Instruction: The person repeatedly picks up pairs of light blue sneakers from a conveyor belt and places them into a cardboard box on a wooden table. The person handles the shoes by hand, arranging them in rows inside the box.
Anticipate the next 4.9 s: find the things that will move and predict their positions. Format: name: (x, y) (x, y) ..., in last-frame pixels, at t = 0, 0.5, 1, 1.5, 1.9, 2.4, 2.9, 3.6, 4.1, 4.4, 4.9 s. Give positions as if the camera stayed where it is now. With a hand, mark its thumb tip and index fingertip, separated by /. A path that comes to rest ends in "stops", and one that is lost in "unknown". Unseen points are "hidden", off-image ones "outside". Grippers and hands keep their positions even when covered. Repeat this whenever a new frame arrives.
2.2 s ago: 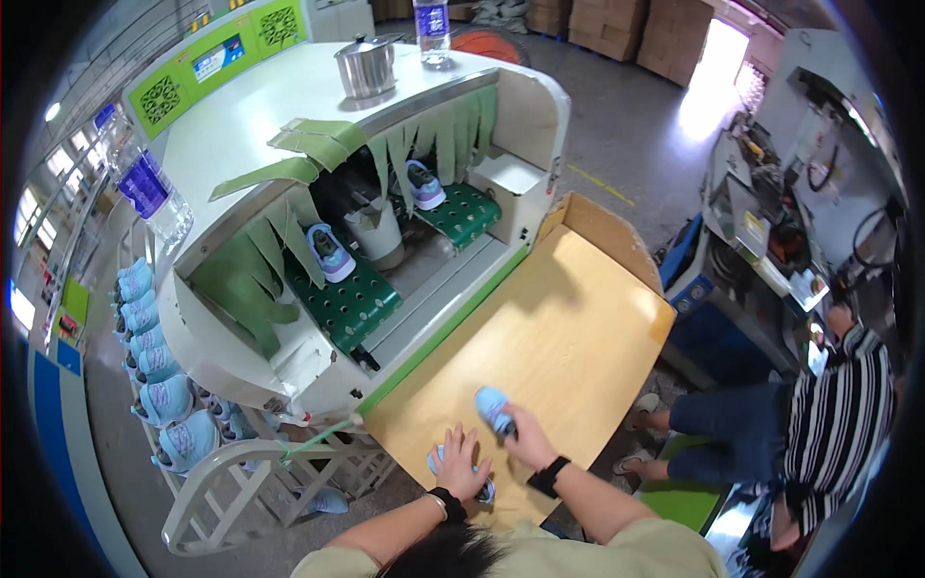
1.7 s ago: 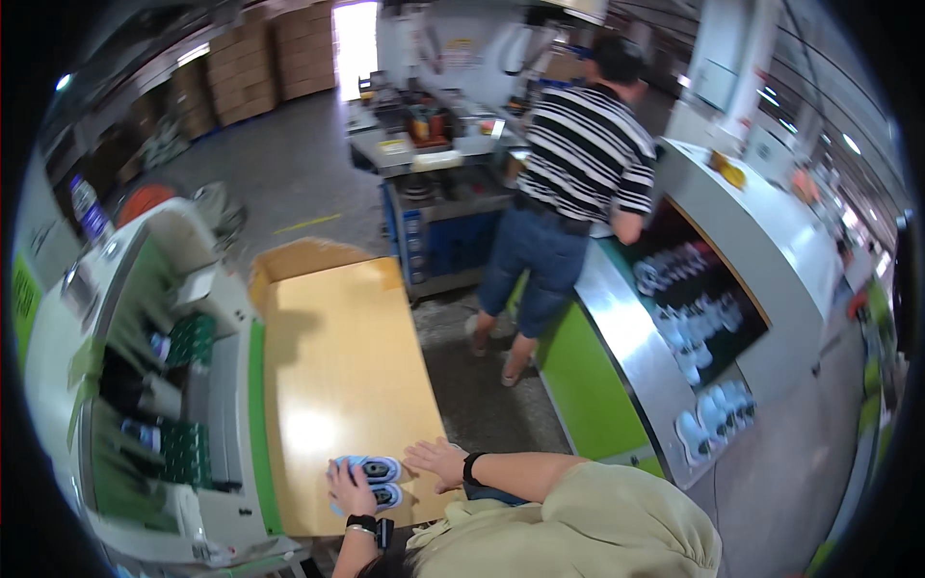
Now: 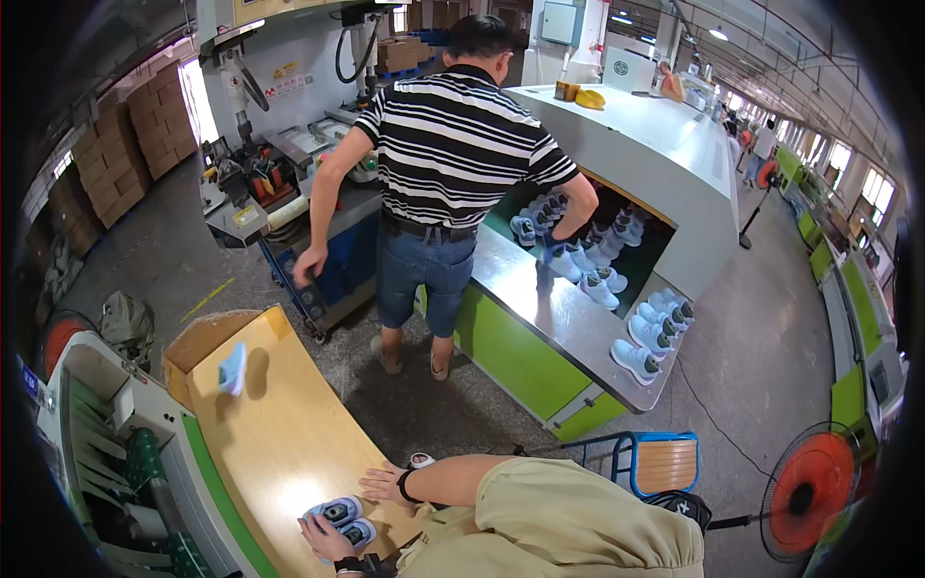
light blue sneaker: (233, 370) (233, 370) (233, 370) (233, 370) (233, 370) (233, 370) (233, 370) (224, 448) (321, 488) stops
light blue sneaker: hidden hidden hidden hidden hidden hidden (210, 382) (210, 382) (213, 397) (253, 432) (303, 459)
left hand: (317, 516)/(309, 515) (317, 517)/(308, 515) (316, 517)/(308, 516) (317, 517)/(309, 516) (319, 517)/(311, 516) (333, 513)/(315, 512) (345, 511)/(324, 512) (337, 509)/(316, 510) (324, 484)/(302, 488) (328, 483)/(307, 489) (331, 489)/(308, 491)

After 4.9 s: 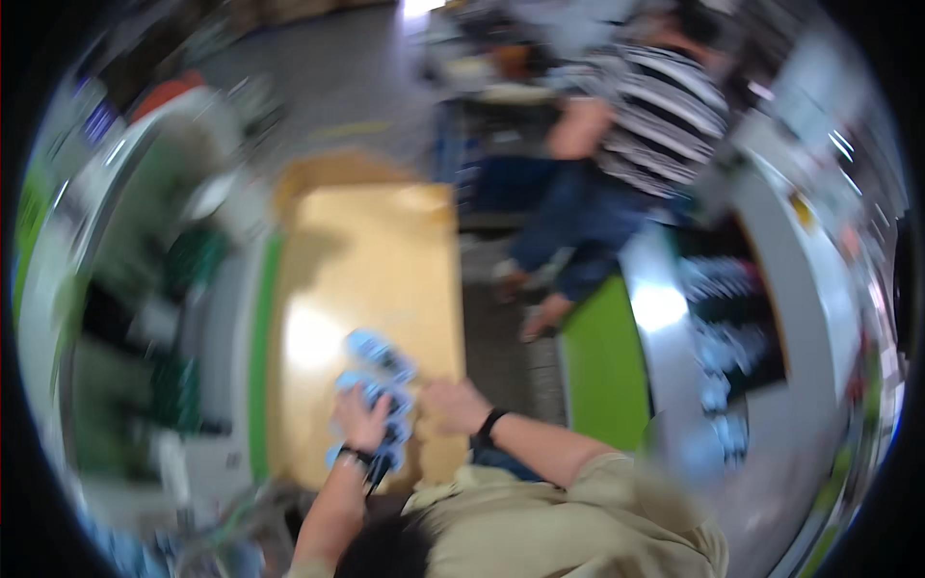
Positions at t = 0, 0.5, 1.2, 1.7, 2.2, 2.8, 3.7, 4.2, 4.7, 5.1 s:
light blue sneaker: (379, 354) (379, 354) (379, 354) (379, 354) (379, 354) (380, 351) (157, 259) stops
light blue sneaker: hidden hidden (302, 239) (302, 239) (315, 232) (207, 365) (141, 388) stops
light blue sneaker: hidden hidden hidden hidden hidden hidden (329, 237) (356, 247) (373, 348) (392, 366)
left hand: (387, 398)/(360, 382) (369, 395)/(349, 372) (375, 402)/(354, 375) (400, 411)/(371, 386) (390, 412)/(366, 392) (188, 380)/(223, 339) (257, 444)/(271, 426) (322, 408)/(322, 398) (409, 418)/(378, 389) (404, 411)/(373, 381)
right hand: (440, 423)/(425, 391) (451, 458)/(424, 400) (456, 458)/(429, 402) (414, 301)/(414, 277) (319, 261)/(316, 225) (405, 366)/(396, 327) (274, 267)/(268, 235) (363, 264)/(382, 229) (407, 358)/(387, 333) (409, 383)/(402, 344)

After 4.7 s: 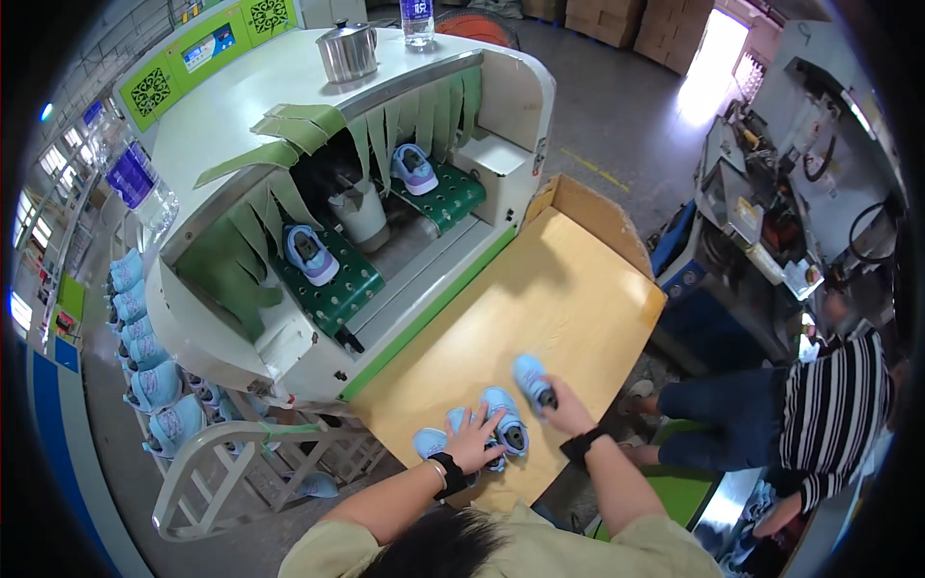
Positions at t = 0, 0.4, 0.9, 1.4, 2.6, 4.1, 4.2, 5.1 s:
light blue sneaker: (536, 384) (538, 409) stops
light blue sneaker: hidden hidden hidden hidden (583, 252) (566, 389) stops
right hand: (543, 407)/(544, 376) (527, 425)/(548, 393) (526, 421)/(547, 390) (528, 423)/(547, 392) (567, 262)/(594, 249) (561, 403)/(586, 372) (562, 403)/(587, 371) (558, 293)/(580, 260)

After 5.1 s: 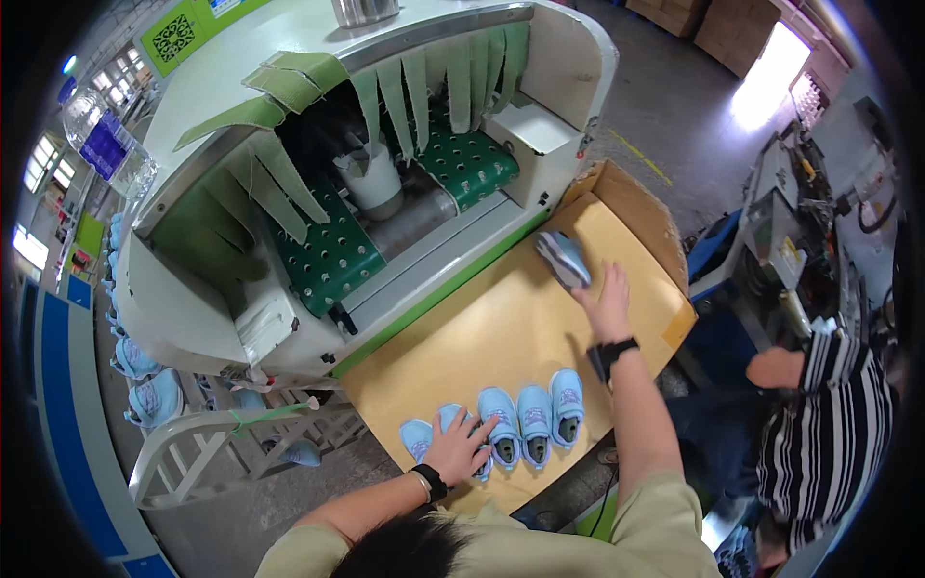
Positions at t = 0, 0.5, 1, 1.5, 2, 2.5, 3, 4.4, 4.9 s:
light blue sneaker: (567, 406) (567, 406) (566, 398) (437, 156) (327, 200) stops
light blue sneaker: (564, 260) (506, 315) (334, 296) (293, 279) (225, 292) stops
light blue sneaker: hidden hidden hidden hidden hidden hidden (622, 299) (570, 400) (564, 409)
left hand: (489, 448)/(495, 418) (444, 382)/(445, 371) (320, 291)/(361, 269) (319, 285)/(362, 261) (496, 460)/(489, 417) stops
right hand: (578, 293)/(608, 260) (529, 340)/(528, 303) (560, 421)/(587, 393) (502, 171)/(517, 125) (516, 360)/(523, 329) (522, 427)/(539, 401) (528, 422)/(546, 400) (561, 409)/(578, 387) (526, 436)/(557, 402)

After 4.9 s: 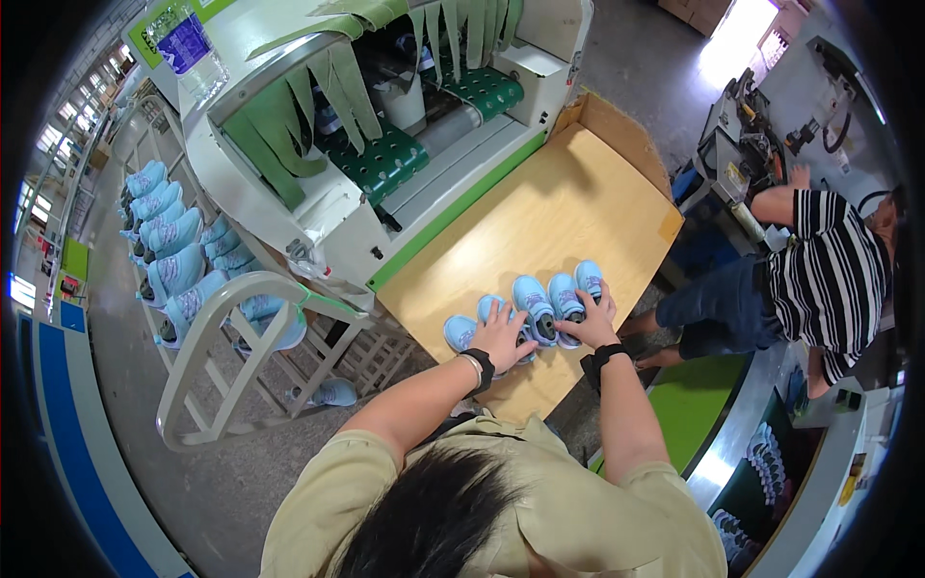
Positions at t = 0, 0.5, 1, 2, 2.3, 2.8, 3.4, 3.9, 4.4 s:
light blue sneaker: (567, 308) (567, 308) (567, 308) (567, 308) (567, 308) (567, 308) (559, 276) (452, 268) (445, 266)
light blue sneaker: (590, 283) (590, 283) (590, 283) (590, 283) (590, 283) (590, 283) (581, 257) (486, 227) (471, 256)
light blue sneaker: hidden (632, 190) (585, 162) (546, 230) (454, 262) (437, 290) (437, 290) (425, 291) (419, 301)
left hand: (533, 344)/(522, 313) (532, 344)/(521, 314) (558, 339)/(550, 303) (552, 328)/(545, 298) (549, 341)/(544, 311) (526, 363)/(529, 321) (544, 381)/(547, 330) (466, 296)/(418, 287) (438, 305)/(393, 297)
right hand: (557, 328)/(578, 294) (559, 332)/(579, 297) (590, 190)/(612, 167) (552, 242)/(556, 214) (466, 277)/(456, 243) (570, 319)/(583, 277) (579, 298)/(584, 273) (480, 260)/(494, 224) (489, 267)/(491, 238)

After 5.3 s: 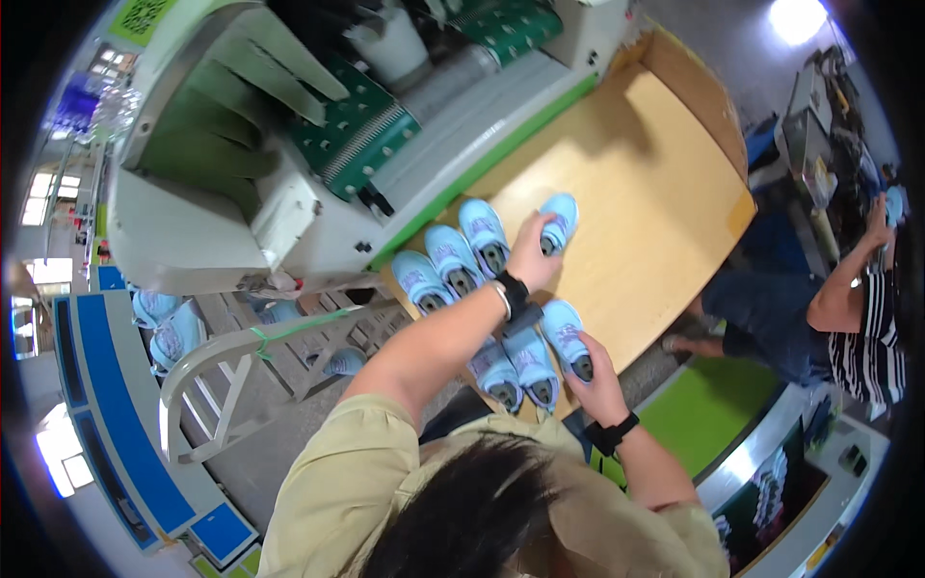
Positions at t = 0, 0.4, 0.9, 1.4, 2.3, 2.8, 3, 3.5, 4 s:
light blue sneaker: (567, 341) (543, 14) outside outside outside outside hidden hidden hidden
light blue sneaker: (555, 224) (312, 94) (300, 100) (300, 100) (300, 100) hidden hidden hidden hidden
light blue sneaker: hidden hidden hidden (679, 117) (585, 259) (590, 294) (579, 335) (569, 352) (571, 355)
left hand: (559, 253)/(551, 211) (376, 122)/(306, 95) (501, 275)/(484, 221) (509, 278)/(475, 219) (586, 287)/(584, 244) (552, 275)/(551, 238) (495, 275)/(481, 232) (484, 281)/(471, 230) (469, 267)/(461, 220)
right hand: (572, 371)/(586, 332) (574, 76)/(604, 27) (579, 276)/(584, 220) (579, 343)/(607, 300) (587, 283)/(613, 244) (587, 320)/(611, 289) (580, 355)/(603, 330) (555, 369)/(582, 335) (548, 364)/(575, 330)

